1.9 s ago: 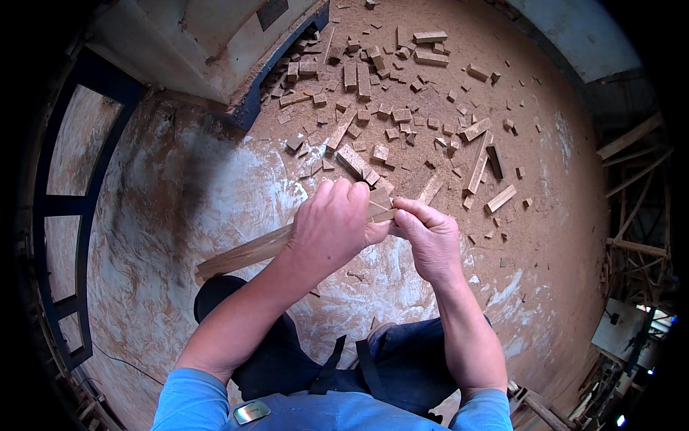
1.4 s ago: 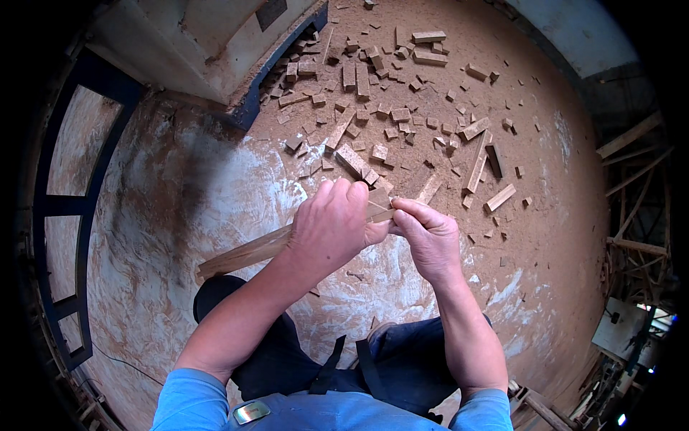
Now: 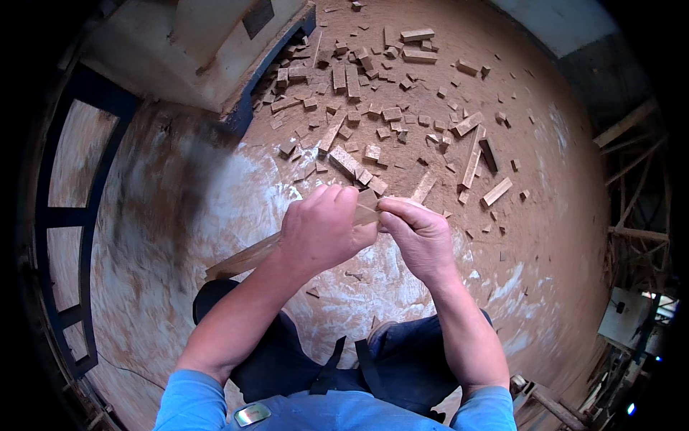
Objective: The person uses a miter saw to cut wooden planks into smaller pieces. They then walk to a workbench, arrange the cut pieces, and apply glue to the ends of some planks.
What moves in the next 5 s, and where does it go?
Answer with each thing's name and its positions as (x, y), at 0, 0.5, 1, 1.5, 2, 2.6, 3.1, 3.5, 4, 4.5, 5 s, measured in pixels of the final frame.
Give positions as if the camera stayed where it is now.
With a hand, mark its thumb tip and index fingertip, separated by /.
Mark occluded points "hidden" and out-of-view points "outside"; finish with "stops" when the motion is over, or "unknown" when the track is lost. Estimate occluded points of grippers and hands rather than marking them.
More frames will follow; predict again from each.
long wooden rail with tenon end: (289, 240) (303, 226) (311, 245) (350, 273) (346, 280) (342, 333) hidden hidden hidden hidden hidden
left hand: (365, 220)/(351, 200) (282, 137)/(313, 151) (290, 137)/(328, 160) (368, 178)/(387, 208) (364, 189)/(381, 210) (354, 221)/(381, 252) unknown
right hand: (382, 216)/(378, 205) (332, 251)/(340, 212) (342, 235)/(341, 214) (395, 167)/(372, 164) (383, 180)/(366, 179) (432, 201)/(400, 186) outside/(428, 422) outside outside outside outside

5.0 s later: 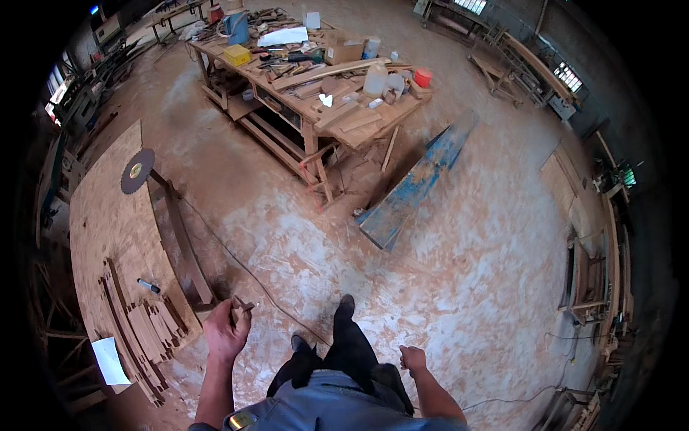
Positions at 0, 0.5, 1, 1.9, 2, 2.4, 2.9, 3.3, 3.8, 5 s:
long wooden rail with tenon end: (236, 315) (357, 250) (468, 264) (576, 315) (579, 316) (588, 336) (595, 353) (601, 372) (606, 372) (613, 360)
left hand: (247, 314)/(239, 307) (363, 254)/(353, 248) (465, 270)/(463, 260) (576, 320)/(576, 317) (579, 321)/(578, 318) (587, 340)/(587, 336) (594, 357)/(594, 353) (601, 375)/(600, 371) (605, 375)/(605, 372) (614, 361)/(612, 358)
right hand: (402, 345)/(401, 354) (442, 290)/(438, 289) (475, 281)/(478, 273) (566, 338)/(568, 338) (556, 353)/(557, 354) (535, 390)/(531, 391) (539, 404)/(536, 405) (550, 412)/(547, 412) (578, 406)/(576, 406) (597, 379)/(596, 378)

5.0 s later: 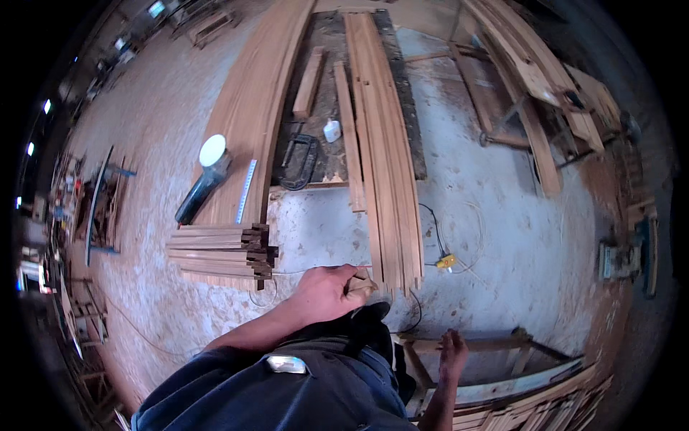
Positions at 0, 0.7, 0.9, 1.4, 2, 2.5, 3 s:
long wooden rail with tenon end: (356, 287) (218, 292) (217, 296) (183, 323) (155, 360) (154, 371) (154, 371)
small white glue bottle: (332, 130) (334, 128) (342, 134) (263, 187) (159, 315) (150, 331) (145, 336)
left hand: (365, 292)/(358, 274) (223, 291)/(220, 289) (224, 297)/(213, 291) (209, 299)/(191, 289) (178, 342)/(159, 332) (171, 350)/(154, 342) (172, 350)/(155, 343)
right hand: (446, 333)/(445, 328) (343, 136)/(345, 115) (348, 138)/(348, 128) (291, 184)/(280, 177) (185, 313)/(180, 302) (171, 323)/(166, 312) (166, 325)/(157, 314)

